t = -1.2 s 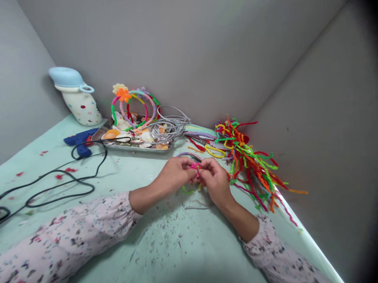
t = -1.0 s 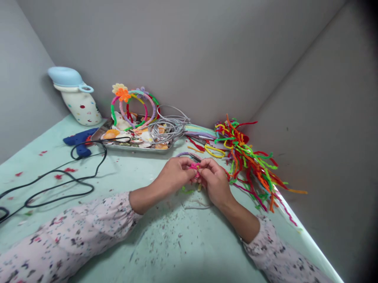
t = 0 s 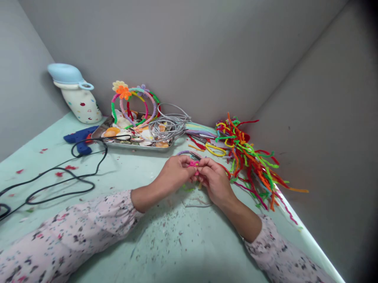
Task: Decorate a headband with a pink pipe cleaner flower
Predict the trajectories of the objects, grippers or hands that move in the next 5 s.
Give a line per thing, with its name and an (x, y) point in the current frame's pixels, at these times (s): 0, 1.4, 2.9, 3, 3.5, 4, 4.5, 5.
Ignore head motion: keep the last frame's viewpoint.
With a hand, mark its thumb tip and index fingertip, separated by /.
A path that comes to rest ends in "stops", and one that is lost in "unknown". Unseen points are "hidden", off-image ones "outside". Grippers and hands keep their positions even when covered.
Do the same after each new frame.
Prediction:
pink pipe cleaner flower: (194, 165) (195, 166) (196, 169) (196, 170) (195, 165) (195, 162) (185, 153) (189, 152)
small light green pipe cleaner piece: hidden hidden hidden hidden hidden hidden (190, 191) (192, 179)
left hand: (198, 170)/(200, 169) (197, 170)/(200, 169) (197, 174)/(200, 176) (197, 174)/(200, 175) (197, 163)/(199, 167) (200, 168)/(200, 164) (188, 152)/(187, 154) (196, 164)/(192, 152)
right hand: (199, 169)/(200, 167) (200, 168)/(200, 164) (200, 167)/(200, 166) (200, 167)/(200, 165) (199, 165)/(199, 167) (201, 163)/(200, 167) (200, 187)/(194, 189) (205, 172)/(203, 175)

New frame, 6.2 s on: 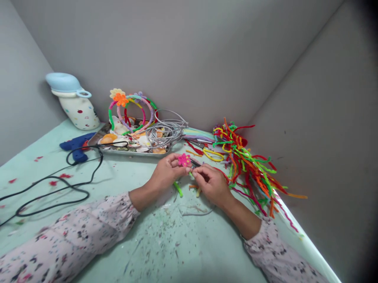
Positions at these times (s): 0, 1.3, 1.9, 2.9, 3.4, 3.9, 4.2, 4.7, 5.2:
pink pipe cleaner flower: (184, 160) (184, 161) (193, 170) (192, 173) stops
left hand: (192, 170)/(186, 160) (193, 170)/(185, 160) (198, 182)/(196, 170) (198, 182)/(197, 177) (199, 183)/(196, 175) (198, 185)/(196, 179) stops
right hand: (196, 174)/(192, 176) (198, 177)/(195, 178) (204, 169)/(201, 170) (201, 172)/(198, 172) (200, 170)/(199, 168) (198, 172)/(198, 172) stops

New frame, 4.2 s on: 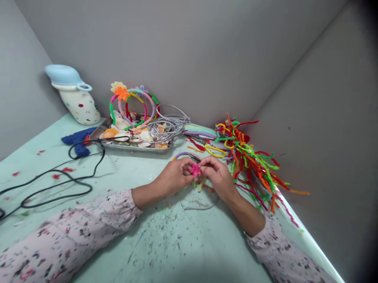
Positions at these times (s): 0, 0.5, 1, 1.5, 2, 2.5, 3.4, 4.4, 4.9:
pink pipe cleaner flower: (196, 171) (196, 172) (196, 171) (197, 172) (198, 170) (194, 162) (189, 157) stops
left hand: (201, 179)/(199, 173) (200, 180)/(199, 174) (201, 181)/(199, 173) (201, 181)/(200, 175) (202, 182)/(201, 170) (199, 169)/(196, 161) (194, 163)/(189, 156) stops
right hand: (202, 167)/(200, 166) (201, 168)/(200, 168) (202, 167)/(200, 167) (202, 168)/(200, 168) (202, 166)/(203, 167) (205, 162)/(205, 162) (196, 173)/(194, 175) (197, 171)/(196, 172) (196, 168)/(194, 172)

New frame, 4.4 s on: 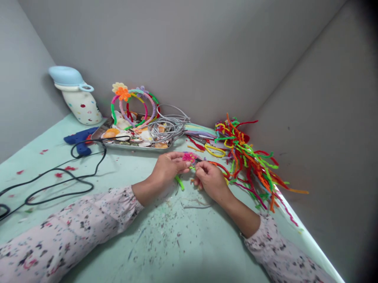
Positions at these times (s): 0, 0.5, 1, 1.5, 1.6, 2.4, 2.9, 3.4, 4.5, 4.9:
small light green pipe cleaner piece: (193, 167) (192, 168) (194, 168) (191, 169) (192, 169) (192, 172) (192, 181) (192, 191) stops
left hand: (191, 163)/(186, 156) (191, 162)/(188, 155) (191, 165)/(188, 157) (192, 166)/(189, 158) (192, 166)/(189, 158) (193, 166)/(189, 160) (192, 164)/(190, 162) (193, 162)/(199, 158) stops
right hand: (196, 170)/(195, 172) (195, 167)/(194, 171) (199, 167)/(197, 168) (195, 168)/(193, 169) (195, 169)/(193, 170) (197, 172)/(193, 172) (205, 160)/(203, 162) (205, 159)/(202, 159) (203, 165)/(200, 164) (202, 165)/(201, 163)

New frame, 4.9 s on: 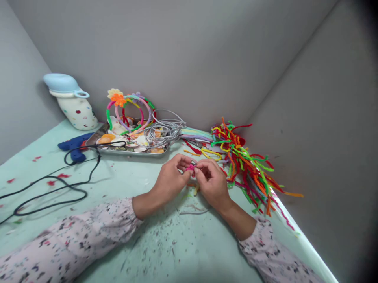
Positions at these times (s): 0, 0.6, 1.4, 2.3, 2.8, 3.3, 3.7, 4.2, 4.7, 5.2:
pink pipe cleaner flower: (190, 167) (193, 170) (197, 167) (193, 170) (183, 159) (183, 157) (183, 159) (180, 159) (190, 167) (192, 167)
small light green pipe cleaner piece: (188, 196) (188, 196) (188, 196) (186, 196) (185, 196) (194, 174) (192, 173) (194, 169) (196, 171) hidden
left hand: (193, 170)/(193, 163) (194, 171)/(195, 165) (195, 168)/(194, 162) (196, 169)/(196, 168) (190, 164)/(188, 158) (190, 162)/(188, 158) (191, 168)/(187, 158) (188, 166)/(184, 158) (192, 173)/(196, 165) (194, 172)/(197, 168)
right hand: (198, 170)/(196, 168) (196, 170)/(196, 169) (201, 167)/(201, 166) (198, 167)/(197, 169) (195, 192)/(192, 195) (199, 178)/(196, 179) (198, 176)/(194, 177) (198, 169)/(197, 170) stops

